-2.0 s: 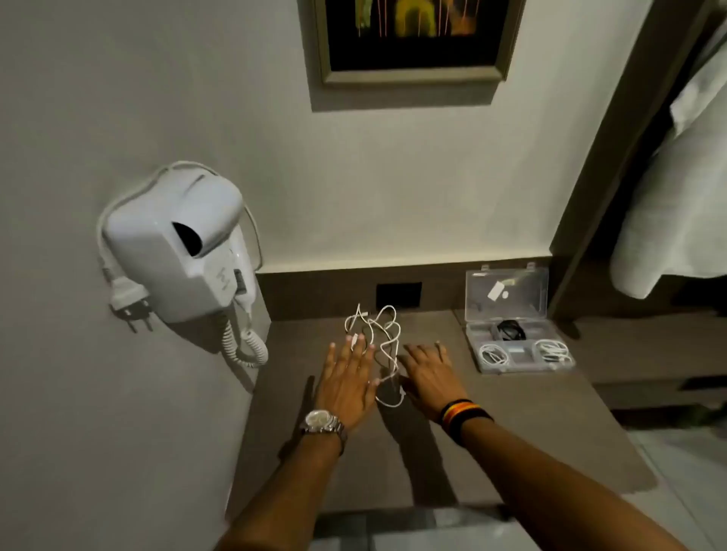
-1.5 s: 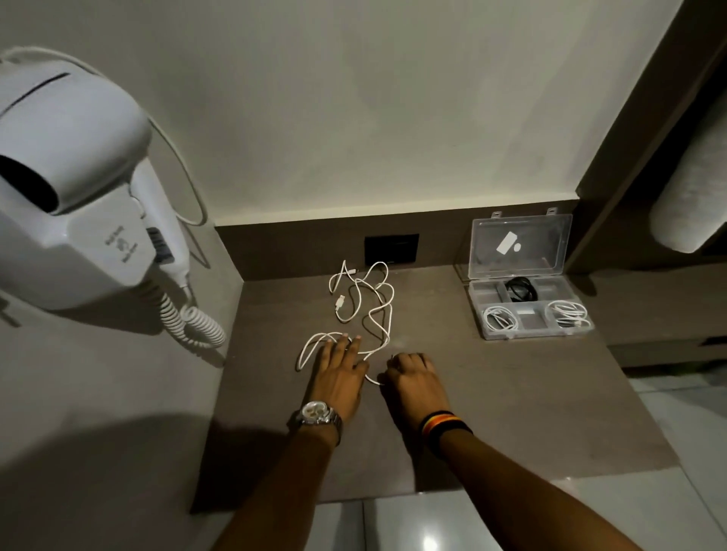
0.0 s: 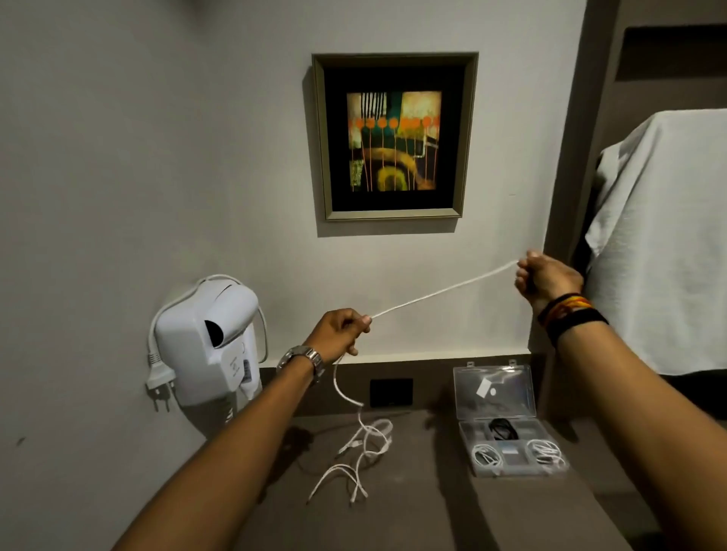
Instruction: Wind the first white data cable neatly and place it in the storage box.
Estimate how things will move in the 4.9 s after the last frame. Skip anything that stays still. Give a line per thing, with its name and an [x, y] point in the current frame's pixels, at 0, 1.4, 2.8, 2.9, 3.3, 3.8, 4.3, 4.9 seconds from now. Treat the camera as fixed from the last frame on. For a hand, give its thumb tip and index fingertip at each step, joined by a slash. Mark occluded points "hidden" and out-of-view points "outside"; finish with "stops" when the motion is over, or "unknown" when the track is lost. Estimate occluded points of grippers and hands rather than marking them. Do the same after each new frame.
white data cable: [381, 314] [436, 317] [389, 337] [397, 329] [399, 336] [347, 329] [362, 326] [354, 329]
white data cable: [354, 460] [271, 482] [367, 519] stops
left hand: [369, 316]/[367, 331] [344, 327]/[338, 345] [368, 320]/[373, 320] [382, 334]/[388, 338] [398, 326]/[409, 338] [338, 294]/[348, 292] [354, 308]/[368, 313] [346, 309]/[363, 322]
right hand: [525, 261]/[525, 256] [541, 312]/[539, 316] [399, 334]/[401, 345] [408, 314]/[409, 322] [401, 317]/[403, 326] [368, 372]/[362, 376] [374, 322]/[375, 331] [380, 328]/[378, 329]

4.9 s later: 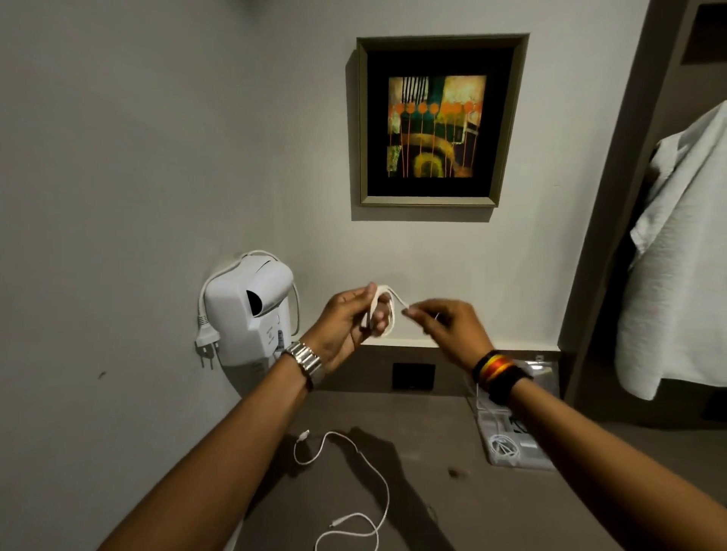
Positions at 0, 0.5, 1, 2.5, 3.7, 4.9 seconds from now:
white data cable: [383, 308] [386, 338] [366, 320] [394, 320] [400, 329] [402, 338]
left hand: [376, 288]/[392, 301] [384, 324]/[395, 340] [360, 297]/[370, 302] [381, 302]/[398, 307] [392, 312]/[402, 321] [390, 328]/[390, 339]
right hand: [407, 309]/[406, 310] [416, 307]/[417, 308] [386, 373]/[389, 379] [402, 346]/[412, 340] [407, 332]/[398, 328] [411, 338]/[426, 332]

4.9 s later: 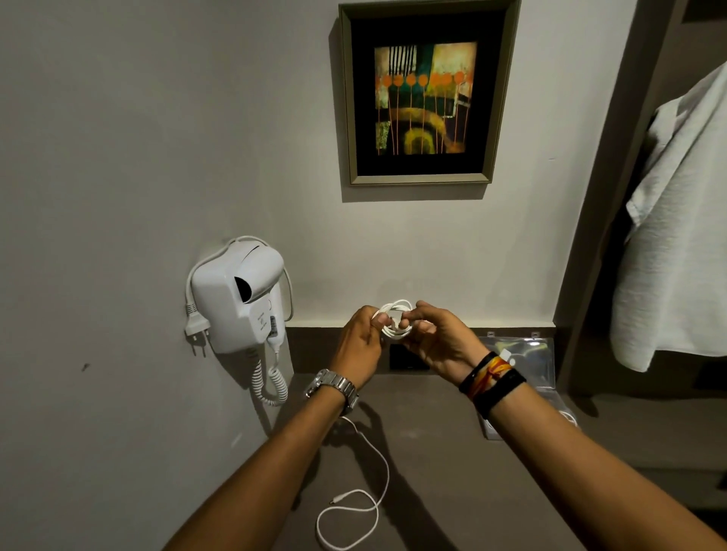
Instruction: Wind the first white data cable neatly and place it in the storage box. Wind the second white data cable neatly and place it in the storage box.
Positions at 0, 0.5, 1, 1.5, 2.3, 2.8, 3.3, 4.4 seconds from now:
white data cable: [394, 319] [391, 326] [442, 365] [517, 385] [526, 417] [525, 423] [526, 418] [526, 425]
white data cable: [384, 468] [384, 468] [384, 468] [384, 468] [384, 468] [384, 468] [384, 468] [368, 460]
left hand: [382, 309]/[382, 321] [378, 322]/[385, 331] [426, 358]/[434, 362] [503, 388]/[507, 385] [530, 421]/[511, 414] [535, 431]/[516, 427] [483, 419]/[484, 416] [335, 513]/[325, 508]
right hand: [403, 318]/[417, 313] [401, 336]/[401, 315] [456, 369]/[459, 359] [529, 390]/[533, 383] [534, 413]/[540, 419] [538, 432]/[536, 423] [532, 413]/[529, 413] [370, 490]/[374, 487]

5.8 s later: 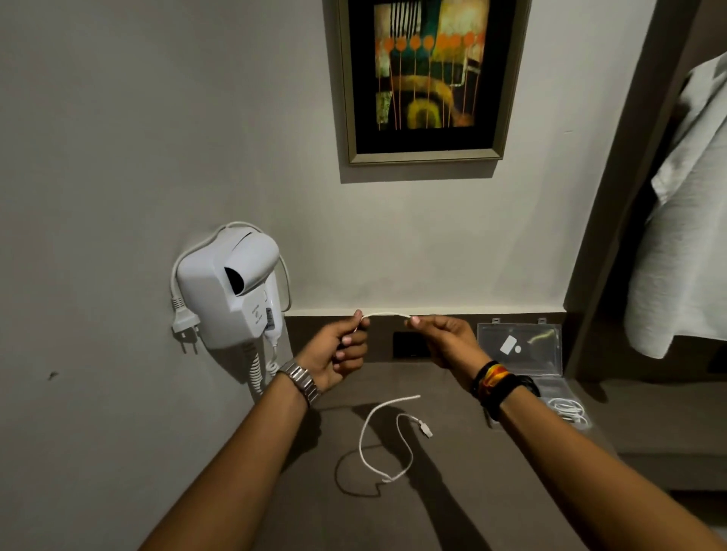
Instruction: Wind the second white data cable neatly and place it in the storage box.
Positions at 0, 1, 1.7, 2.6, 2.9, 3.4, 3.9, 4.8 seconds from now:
white data cable: [392, 317] [367, 331] [367, 323] [359, 336] [389, 360] [370, 341] [383, 355] [382, 358]
left hand: [361, 314]/[366, 326] [355, 287]/[366, 288] [359, 295]/[373, 298] [358, 311]/[366, 321] [383, 339]/[393, 355] [370, 325]/[376, 338] [375, 331]/[384, 351] [373, 332]/[380, 354]
right hand: [412, 321]/[406, 330] [377, 366]/[373, 368] [380, 369]/[384, 386] [375, 375]/[383, 385] [404, 319]/[406, 319] [386, 367]/[390, 368] [392, 330]/[383, 321] [392, 346]/[387, 329]

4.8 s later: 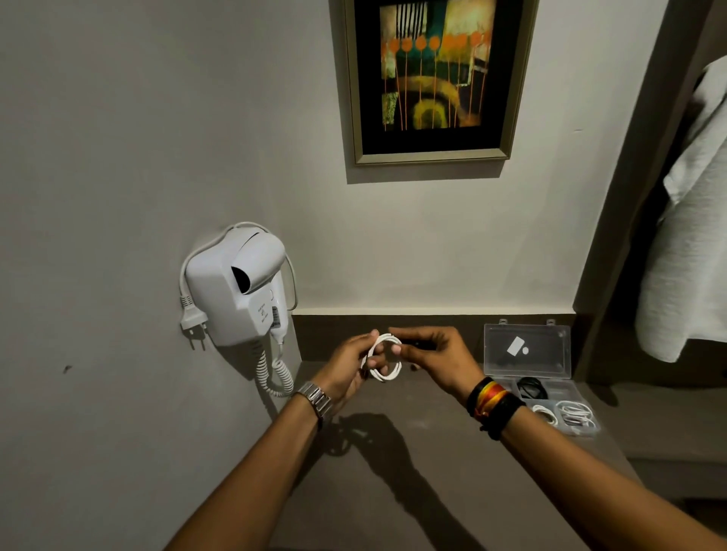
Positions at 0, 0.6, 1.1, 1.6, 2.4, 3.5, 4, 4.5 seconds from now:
white data cable: [384, 357] [387, 359] [393, 360] [391, 361] [389, 373] [510, 374] [506, 382] [503, 386]
left hand: [376, 331]/[382, 353] [389, 333]/[385, 357] [379, 345]/[391, 357] [380, 344]/[390, 359] [380, 353]/[390, 367] [497, 376]/[503, 373] [494, 377]/[489, 379] [494, 396]/[491, 394]
right hand: [394, 346]/[389, 328] [398, 348]/[392, 336] [407, 348]/[402, 336] [400, 350]/[395, 356] [402, 351]/[404, 361] [523, 368]/[525, 376] [517, 380]/[523, 378] [510, 382]/[514, 382]

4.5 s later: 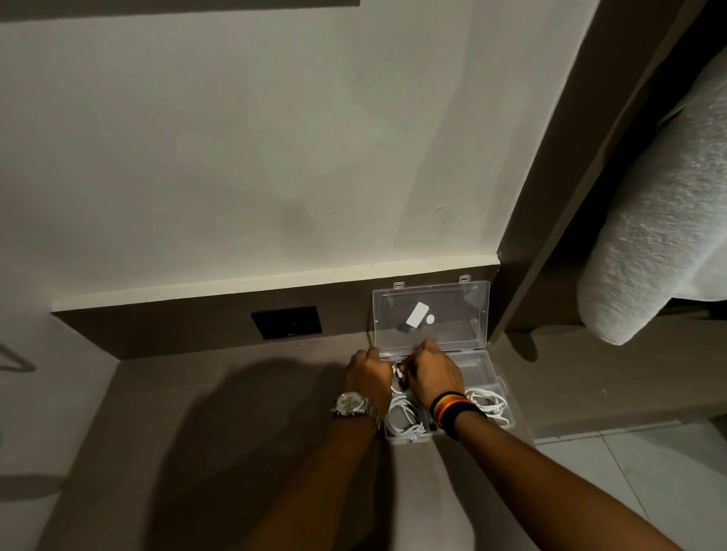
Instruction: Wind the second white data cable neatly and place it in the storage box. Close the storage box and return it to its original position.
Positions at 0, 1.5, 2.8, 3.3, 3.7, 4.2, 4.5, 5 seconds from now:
clear plastic storage box: [437, 361] [437, 361] [437, 361] [437, 361] [438, 359] [448, 385] [448, 397] [442, 392]
left hand: [385, 389]/[381, 387] [388, 387]/[389, 378] [389, 379]/[383, 375] [372, 364]/[379, 363] [373, 335]/[376, 322] [411, 363]/[404, 354] [415, 418]/[411, 384] [428, 440]/[419, 391]
right hand: [408, 368]/[411, 369] [416, 373]/[421, 370] [416, 381]/[420, 367] [436, 361]/[433, 356] [499, 331]/[510, 324] [521, 338]/[513, 321] [524, 406]/[501, 379] [496, 436]/[488, 400]

